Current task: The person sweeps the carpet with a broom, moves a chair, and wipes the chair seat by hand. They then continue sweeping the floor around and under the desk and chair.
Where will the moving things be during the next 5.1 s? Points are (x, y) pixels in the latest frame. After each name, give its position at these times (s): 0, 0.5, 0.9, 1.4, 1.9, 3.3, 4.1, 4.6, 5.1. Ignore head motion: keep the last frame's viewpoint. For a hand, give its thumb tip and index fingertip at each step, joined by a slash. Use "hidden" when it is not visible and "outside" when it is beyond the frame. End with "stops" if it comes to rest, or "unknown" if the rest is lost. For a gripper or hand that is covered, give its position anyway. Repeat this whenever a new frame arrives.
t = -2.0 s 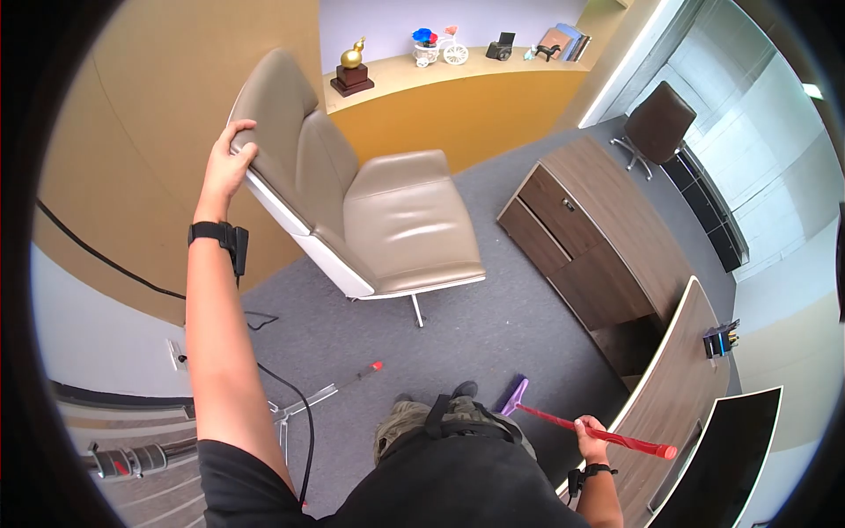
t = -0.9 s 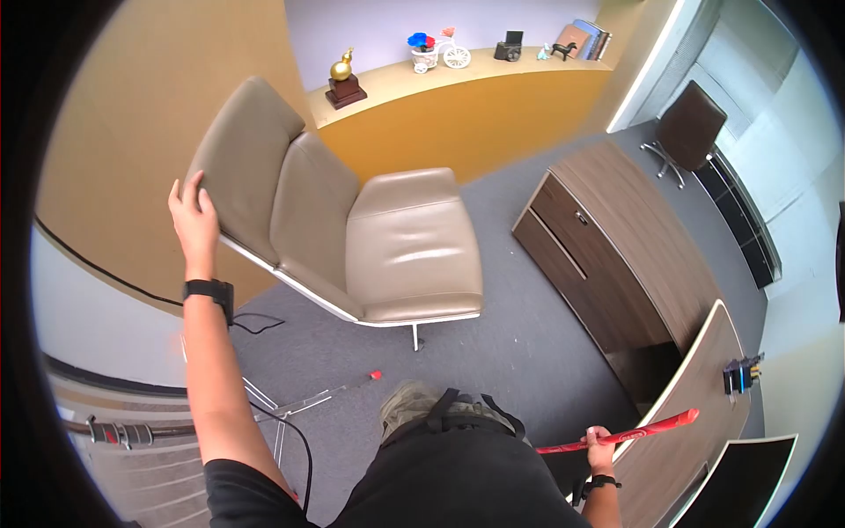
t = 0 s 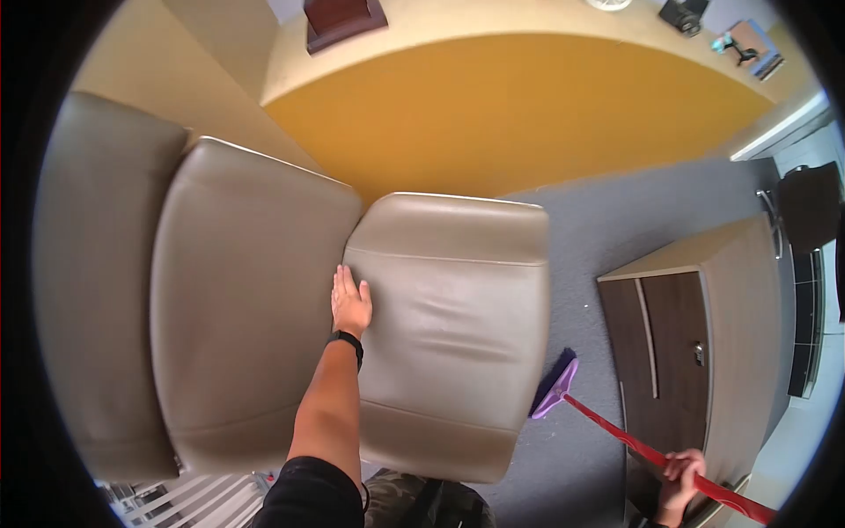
beige leather office chair: (330, 310) (330, 310) (330, 310) (330, 310) (330, 310) (330, 310) (339, 333) (339, 361) (319, 401)
broom with red handle and purple head: (636, 446) (632, 407) (638, 417) (642, 418) (648, 412) (656, 415) (670, 413) (693, 408) (664, 341)
left hand: (363, 284)/(345, 268) (556, 361)/(566, 335) (383, 271)/(356, 257) (498, 329)/(490, 297) (543, 380)/(542, 355) (479, 459)/(467, 439) (431, 457)/(419, 433) (460, 476)/(440, 450) (495, 481)/(462, 453)
right hand: (697, 460)/(681, 459) (697, 406)/(678, 426) (707, 416)/(690, 419) (703, 412)/(686, 417) (713, 408)/(695, 412) (718, 419)/(701, 419) (711, 399)/(697, 402) (693, 387)/(675, 396) (676, 300)/(661, 314)

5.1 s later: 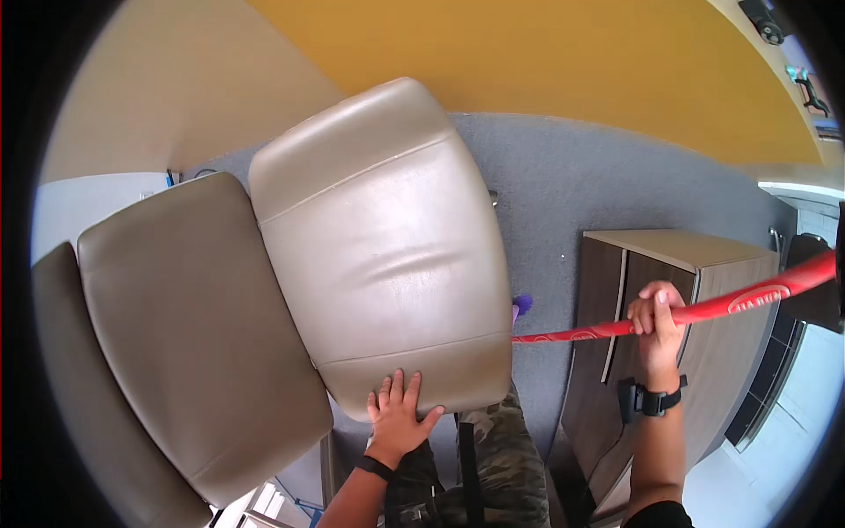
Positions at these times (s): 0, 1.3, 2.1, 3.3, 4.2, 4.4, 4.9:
beige leather office chair: (284, 297) (278, 319) (300, 390) (305, 417) (305, 416) (303, 414) (300, 410)
broom with red handle and purple head: (640, 325) (611, 244) (648, 380) (635, 381) stops
left hand: (441, 411)/(415, 374) (433, 421)/(407, 372) (411, 490)/(400, 450) (427, 469)/(394, 444) (405, 423)/(356, 421) (407, 417)/(359, 426) (399, 429)/(352, 431)
right hand: (664, 289)/(645, 296) (537, 289)/(531, 281) (623, 355)/(614, 346) (602, 366)/(594, 361) (620, 357)/(612, 353) (616, 362)/(608, 357) (609, 359)/(600, 354)

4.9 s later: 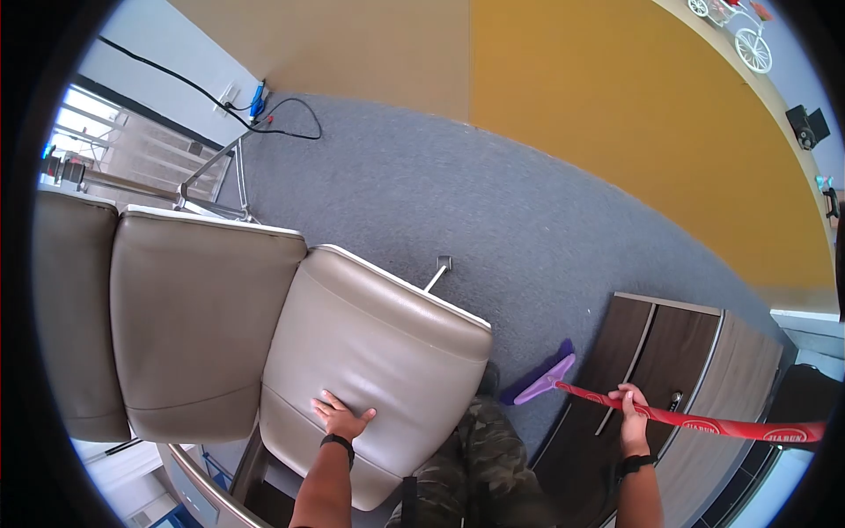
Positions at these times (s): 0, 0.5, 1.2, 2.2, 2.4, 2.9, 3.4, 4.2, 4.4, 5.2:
beige leather office chair: (275, 350) (272, 351) (260, 350) (251, 353) (252, 347) (258, 341) (268, 353) (299, 335) (290, 334) (297, 333)
broom with red handle and purple head: (647, 412) (653, 399) (614, 379) (608, 386) (614, 386) (634, 399) (634, 391) stops
left hand: (375, 413)/(321, 394) (369, 421)/(319, 392) (324, 430)/(289, 387) (316, 429)/(278, 389) (314, 427)/(278, 387) (375, 316)/(361, 319) (355, 308)/(348, 320) (402, 319)/(387, 331) (394, 313)/(380, 327) (393, 304)/(382, 316)
right hand: (630, 390)/(620, 387) (636, 377)/(625, 375) (642, 365)/(631, 364) (626, 371)/(617, 368) (627, 370)/(616, 368) (630, 378)/(618, 376) (630, 371)/(618, 370) (631, 370)/(618, 368) unknown

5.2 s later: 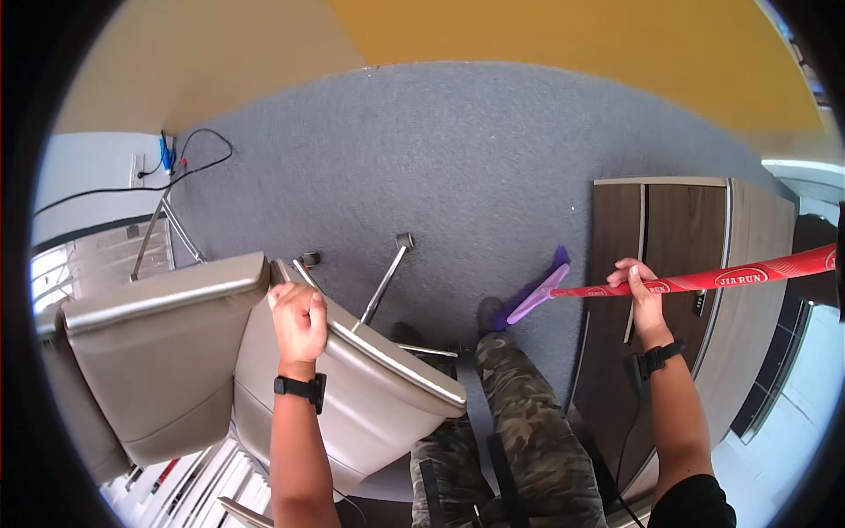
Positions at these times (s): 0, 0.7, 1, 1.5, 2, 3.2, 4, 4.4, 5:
beige leather office chair: (240, 370) (245, 359) (271, 342) (296, 331) (260, 325) (197, 271) (301, 262) (172, 107) (172, 107)
broom with red handle and purple head: (654, 286) (669, 285) (666, 285) (667, 285) (671, 285) (666, 270) (662, 156) (653, 137) (594, 126)
left hand: (321, 294)/(317, 311) (404, 319)/(396, 330) (451, 329)/(440, 336) (448, 317)/(438, 326) (364, 264)/(353, 270) (303, 224)/(297, 223) (276, 243)/(274, 244) (379, 177)/(375, 179) (587, 197)/(569, 191)
right hand: (634, 263)/(618, 266) (643, 260)/(624, 263) (644, 257)/(625, 261) (644, 259)/(625, 263) (643, 261)/(625, 265) (681, 258)/(659, 265) (659, 155)/(652, 158) (659, 154)/(655, 146) (831, 236)/(792, 230)

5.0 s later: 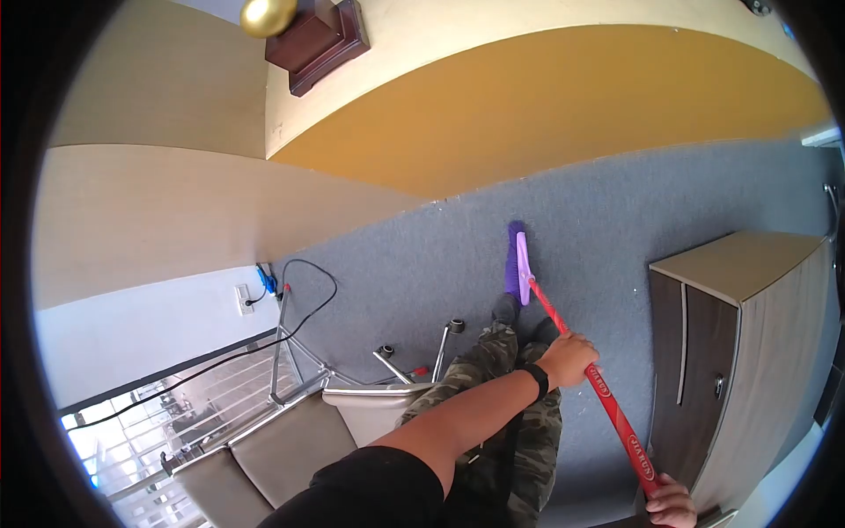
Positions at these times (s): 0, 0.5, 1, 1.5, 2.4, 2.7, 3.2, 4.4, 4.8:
broom with red handle and purple head: (581, 356) (548, 368) (381, 312) (501, 319) (508, 363) (581, 368) (586, 373) (606, 400) (596, 363)
left hand: (597, 370)/(583, 366) (559, 373)/(558, 370) (385, 305)/(376, 309) (531, 332)/(508, 330) (493, 351)/(473, 348) (565, 361)/(545, 355) (570, 356)/(550, 350) (594, 385)/(572, 379) (572, 343)/(553, 337)

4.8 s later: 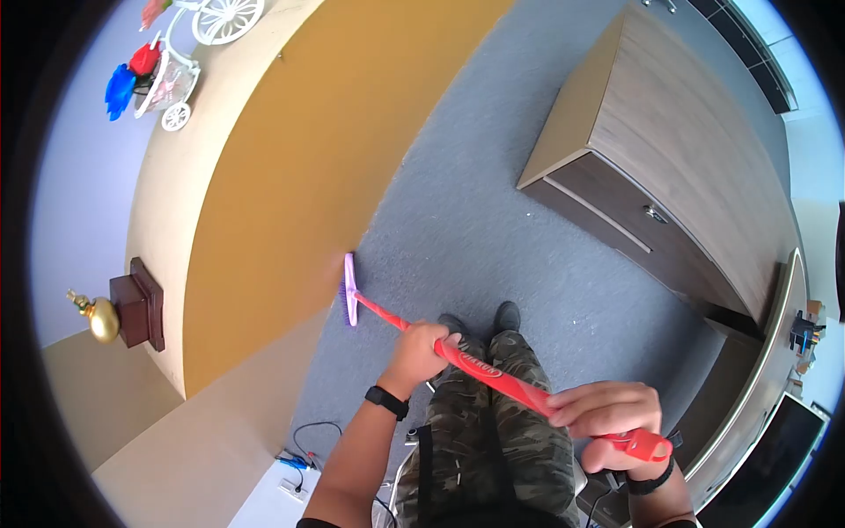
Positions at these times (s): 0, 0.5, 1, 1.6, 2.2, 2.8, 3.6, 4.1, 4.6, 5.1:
broom with red handle and purple head: (456, 356) (474, 342) (492, 328) (518, 316) (590, 278) (639, 289) (640, 292) (620, 336) (605, 363) (515, 399)
left hand: (462, 338)/(441, 349) (479, 326)/(456, 334) (492, 320)/(467, 321) (496, 313)/(481, 312) (535, 268)/(527, 265) (584, 291)/(574, 286) (599, 297)/(590, 292) (600, 355)/(586, 350) (579, 371)/(576, 364) (492, 378)/(478, 378)
right hand: (583, 479)/(576, 436) (622, 500)/(611, 446) (592, 470)/(599, 441) (625, 445)/(624, 433) (691, 380)/(693, 362) (735, 391)/(735, 382) (731, 411)/(728, 410) (719, 467)/(701, 467) (676, 494)/(660, 493) (614, 510)/(614, 502)

